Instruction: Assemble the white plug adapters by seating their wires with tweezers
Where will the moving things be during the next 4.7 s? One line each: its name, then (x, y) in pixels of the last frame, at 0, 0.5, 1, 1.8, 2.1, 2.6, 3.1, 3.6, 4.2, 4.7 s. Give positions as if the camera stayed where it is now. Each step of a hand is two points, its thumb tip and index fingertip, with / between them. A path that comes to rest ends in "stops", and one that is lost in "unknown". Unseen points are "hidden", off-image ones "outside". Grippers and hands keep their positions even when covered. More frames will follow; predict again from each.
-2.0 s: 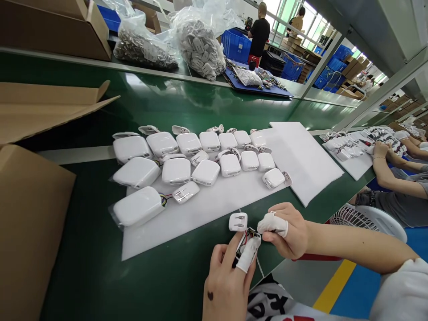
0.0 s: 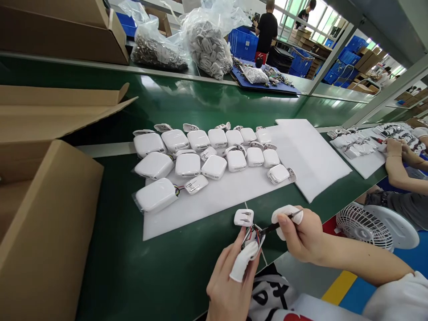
black tweezers: (280, 223) (274, 222) (268, 219) (271, 221) (281, 214) (275, 215) (274, 210) (271, 215) (283, 221) (272, 231)
right hand: (280, 215)/(285, 235) (272, 222)/(272, 234) (267, 219)/(265, 230) (270, 219)/(277, 237) (279, 203)/(289, 224) (268, 209)/(277, 225) (268, 204)/(281, 223) (265, 210)/(276, 230) (281, 221)/(277, 230) (269, 232)/(272, 246)

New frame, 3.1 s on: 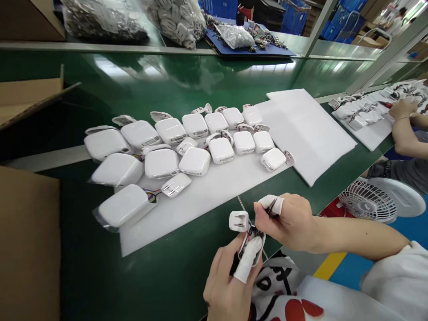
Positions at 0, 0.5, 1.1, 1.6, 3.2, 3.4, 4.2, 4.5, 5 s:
black tweezers: (266, 212) (263, 217) (276, 228) (267, 232) (292, 206) (295, 206) (284, 238) (271, 229) (275, 232)
right hand: (257, 206)/(276, 227) (255, 213)/(271, 234) (274, 231)/(270, 238) (262, 237)/(269, 248) (315, 186)/(287, 194) (304, 195)/(289, 206) (278, 233)/(281, 250) (266, 225)/(277, 244) (272, 228)/(282, 247)

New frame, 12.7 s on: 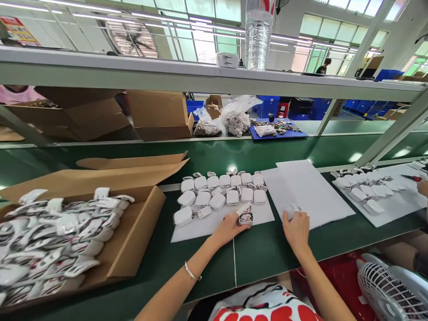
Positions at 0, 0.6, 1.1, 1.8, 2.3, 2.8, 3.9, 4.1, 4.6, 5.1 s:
black tweezers: (292, 217) (268, 200) (249, 198) (241, 203) (251, 197) (243, 203) (249, 204) (250, 195) (246, 202) (245, 203)
white plug adapter with wires: (245, 218) (236, 218) (233, 214) (232, 216) (232, 215) (230, 215) (234, 216) (235, 218) (239, 218) (240, 219)
left hand: (248, 226)/(248, 208) (237, 224)/(237, 211) (234, 218)/(233, 210) (234, 220)/(232, 207) (235, 220)/(231, 207) (234, 220)/(231, 208) (235, 219)/(239, 213) (236, 219)/(240, 211) (235, 220)/(242, 215) (236, 221)/(243, 214)
right hand: (284, 212)/(289, 207) (269, 193)/(268, 197) (251, 191)/(249, 196) (241, 195)/(240, 198) (242, 196)/(244, 199) (233, 212)/(239, 208) (243, 195)/(247, 201) (246, 191)/(247, 194) (243, 199)/(242, 205) (240, 202)/(239, 209)

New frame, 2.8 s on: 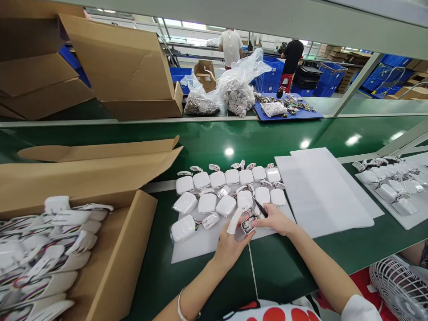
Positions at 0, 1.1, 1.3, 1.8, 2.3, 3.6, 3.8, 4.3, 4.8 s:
black tweezers: (261, 209) (270, 210) (271, 202) (265, 214) (263, 215) (270, 210) (271, 210) (265, 213) (273, 216)
white plug adapter with wires: (246, 225) (251, 225) (251, 228) (254, 228) (255, 229) (247, 226) (248, 225) stops
left hand: (252, 231)/(247, 216) (253, 230)/(258, 224) (254, 230)/(260, 221) (253, 231)/(261, 225) (253, 231)/(262, 223) (253, 228)/(257, 225) stops
right hand: (252, 224)/(256, 216) (262, 201)/(266, 207) (269, 199)/(268, 200) (267, 212)/(265, 218) (264, 215)/(261, 223) unknown

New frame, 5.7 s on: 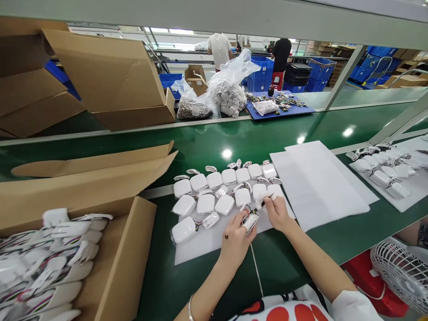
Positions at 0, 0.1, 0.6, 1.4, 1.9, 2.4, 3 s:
black tweezers: (264, 203) (263, 203) (265, 205) (268, 204) (256, 210) (267, 203) (265, 205)
right hand: (266, 198)/(265, 209) (263, 199)/(264, 212) (264, 203)/(260, 212) (269, 199)/(265, 210) (255, 208)/(255, 218) (268, 200)/(263, 211) (265, 201)/(260, 211)

